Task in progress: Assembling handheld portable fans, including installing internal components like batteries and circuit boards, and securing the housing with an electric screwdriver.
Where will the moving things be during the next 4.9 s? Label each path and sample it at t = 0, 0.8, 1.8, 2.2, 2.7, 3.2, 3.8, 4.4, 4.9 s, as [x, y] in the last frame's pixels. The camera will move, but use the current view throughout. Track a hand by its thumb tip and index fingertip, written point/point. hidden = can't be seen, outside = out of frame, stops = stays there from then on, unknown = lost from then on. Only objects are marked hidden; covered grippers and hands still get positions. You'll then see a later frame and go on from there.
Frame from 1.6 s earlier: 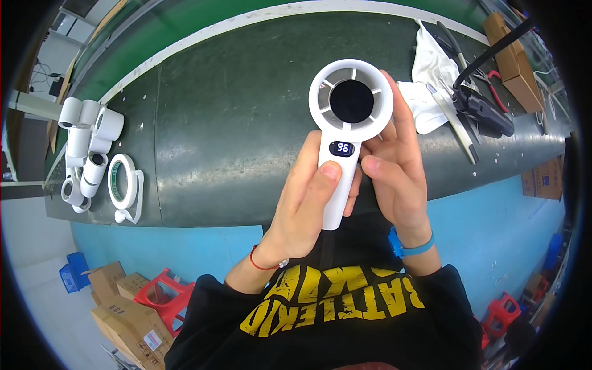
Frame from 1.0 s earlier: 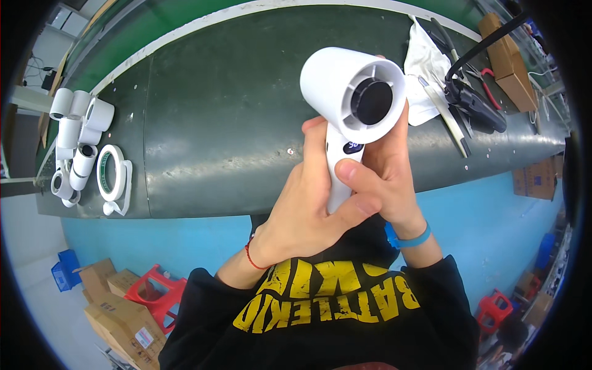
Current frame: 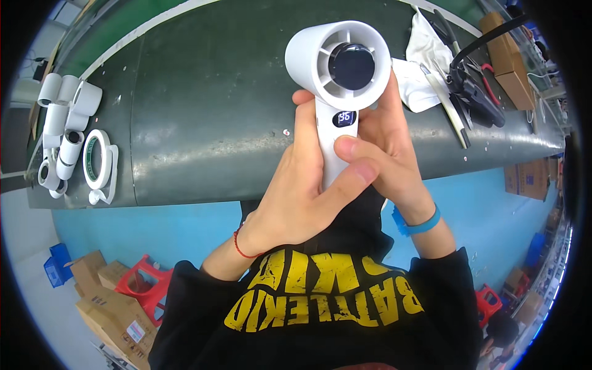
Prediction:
white handheld fan: [338, 97] [285, 92] [298, 185] [282, 158] [279, 160] [278, 150] [304, 116] [304, 109] [302, 111]
black electric screwdriver: [476, 100] [476, 100] [490, 87] [511, 142] [493, 161] [478, 151] [481, 136] [481, 149] [478, 150]
white fan handle cover: [340, 146] [325, 134] hidden hidden hidden hidden hidden hidden hidden
left hand: [369, 167]/[330, 97] [339, 171]/[296, 86] [338, 199]/[332, 159] [356, 176]/[349, 132] [365, 178]/[351, 138] [355, 162]/[343, 135] [363, 124]/[371, 108] [370, 126]/[368, 96] [367, 128]/[368, 101]
right hand: [342, 138]/[351, 50] [322, 165]/[329, 86] [480, 86]/[491, 58] unknown

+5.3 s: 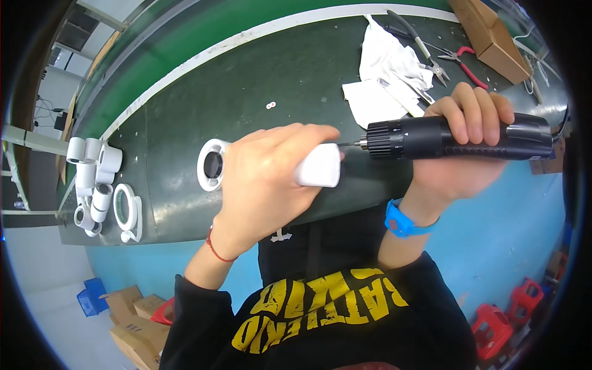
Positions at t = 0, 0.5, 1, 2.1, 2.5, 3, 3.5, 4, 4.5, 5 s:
white handheld fan: [266, 165] [254, 158] [254, 154] [254, 165] [257, 176] [263, 181] [263, 183] [261, 184] [267, 178] [272, 183]
black electric screwdriver: [455, 137] [483, 101] [501, 78] [468, 87] stops
white fan handle cover: hidden hidden [285, 145] [282, 158] [305, 78] [310, 75] stops
black-handled manual screwdriver: hidden hidden hidden hidden hidden hidden hidden hidden [419, 48] [319, 158]
left hand: [330, 159]/[325, 145] [308, 168]/[313, 120] [256, 171]/[245, 144] [247, 179]/[237, 153] [260, 193]/[241, 160] [266, 199]/[245, 166] [266, 201]/[244, 169] [265, 201]/[242, 171] [269, 200]/[251, 167] [273, 204]/[256, 166]
right hand: [519, 128]/[509, 125] [542, 115]/[501, 54] [493, 46]/[493, 56] [288, 184]/[291, 148] [305, 90]/[303, 60] [456, 56]/[451, 48] [443, 93]/[442, 87] [433, 34]/[432, 30] [438, 8]/outside [323, 113]/[357, 196]

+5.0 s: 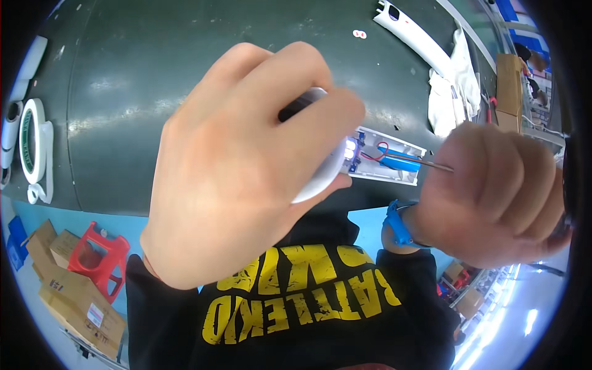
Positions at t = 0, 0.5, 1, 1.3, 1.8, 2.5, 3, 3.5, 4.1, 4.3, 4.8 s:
white handheld fan: [342, 153] [352, 153] [334, 161] [330, 157] [369, 170] [321, 167] [337, 159] [338, 163] [313, 170] [329, 182] [314, 164]
black-handled manual screwdriver: [449, 168] [428, 166] [417, 167] [440, 172] [434, 159] [413, 181] [407, 242] [416, 210] [388, 213] [392, 211] [402, 207]
left hand: [313, 176]/[338, 120] [333, 191]/[364, 130] [315, 191]/[348, 133] [355, 200]/[348, 125] [391, 200]/[389, 156] [352, 208]/[337, 154] [335, 197]/[340, 124] [350, 210]/[345, 126] [345, 223]/[334, 145] [349, 219]/[354, 148] [325, 210]/[311, 134]

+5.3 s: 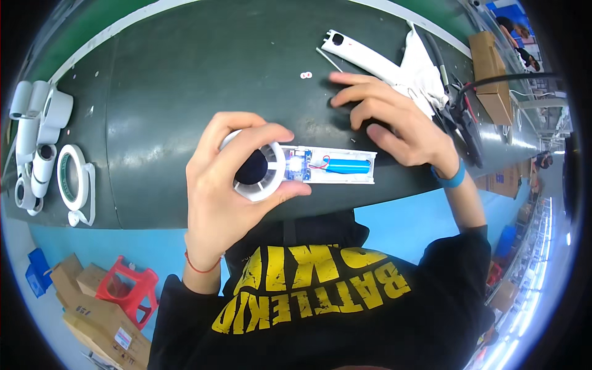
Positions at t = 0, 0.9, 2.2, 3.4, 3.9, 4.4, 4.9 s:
white handheld fan: [289, 165] [293, 152] [289, 149] [306, 191] [310, 158] [313, 156] [310, 194]
white fan handle cover: [363, 57] [383, 66] [334, 145] [343, 180] [341, 154] [348, 159] [352, 194]
left hand: [301, 186]/[285, 137] [298, 175]/[284, 122] [302, 181]/[284, 118] [322, 211]/[316, 158] [355, 138]/[308, 94] [349, 134]/[307, 107] [333, 202]/[304, 133]
right hand: [376, 130]/[371, 131] [373, 66]/[375, 79] [331, 171]/[321, 135] [328, 224]/[341, 145] [353, 182]/[337, 147] [351, 186]/[341, 155] [365, 190]/[349, 168]

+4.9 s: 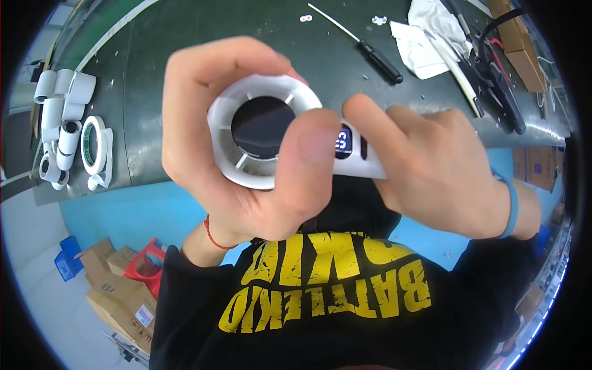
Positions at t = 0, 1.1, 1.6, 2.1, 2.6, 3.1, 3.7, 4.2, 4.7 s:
white handheld fan: [301, 139] [261, 43] [284, 40] [292, 42] [303, 42] [308, 41] [307, 52] [299, 58] [247, 47]
white fan handle cover: [370, 155] [273, 101] [291, 92] [299, 93] [310, 95] [315, 90] [311, 90] [296, 105] [261, 108]
small white plastic button: [379, 20] [382, 21] [326, 58] [308, 66] [301, 71] [299, 69] [296, 78] [293, 85] [248, 84]
left hand: [292, 112]/[263, 46] [273, 85]/[301, 78] [299, 80]/[318, 72] [308, 90]/[322, 64] [319, 100]/[328, 66] [318, 98]/[331, 56] [299, 85]/[323, 65] [279, 81]/[321, 78] [213, 71]/[290, 75]
right hand: [388, 155]/[360, 118] [395, 25]/[386, 12] [344, 77]/[340, 56] [339, 94]/[334, 69] [344, 84]/[326, 69] [341, 88]/[320, 71] [339, 81]/[316, 63] [433, 90]/[426, 80] [433, 141]/[424, 129]

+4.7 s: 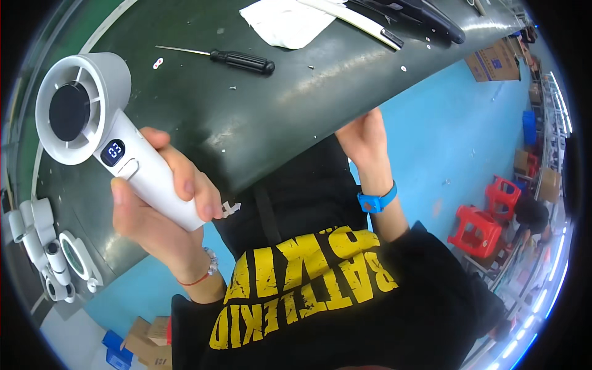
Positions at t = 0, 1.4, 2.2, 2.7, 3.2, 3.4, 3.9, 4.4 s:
white handheld fan: [109, 141] [241, 136] [230, 135] [213, 132] [216, 134] [211, 132] [213, 133] [263, 162]
white fan handle cover: [148, 183] [244, 207] [241, 200] [232, 195] [236, 193] [233, 190] [235, 192] [242, 227]
small white plastic button: [129, 169] hidden hidden [229, 171] [229, 172] [225, 169] hidden hidden
left hand: [95, 182]/[162, 133] [225, 226]/[254, 138] [214, 203]/[260, 144] [198, 190]/[251, 141] [198, 196]/[258, 139] [200, 186]/[249, 133] [203, 182]/[256, 139] [258, 230]/[249, 188]
right hand: [368, 94]/[353, 87] [252, 214]/[237, 144] [242, 186]/[224, 131] [246, 183]/[222, 125] [235, 171]/[222, 129] [231, 172]/[217, 132] [235, 173]/[220, 126] [309, 209]/[302, 51]

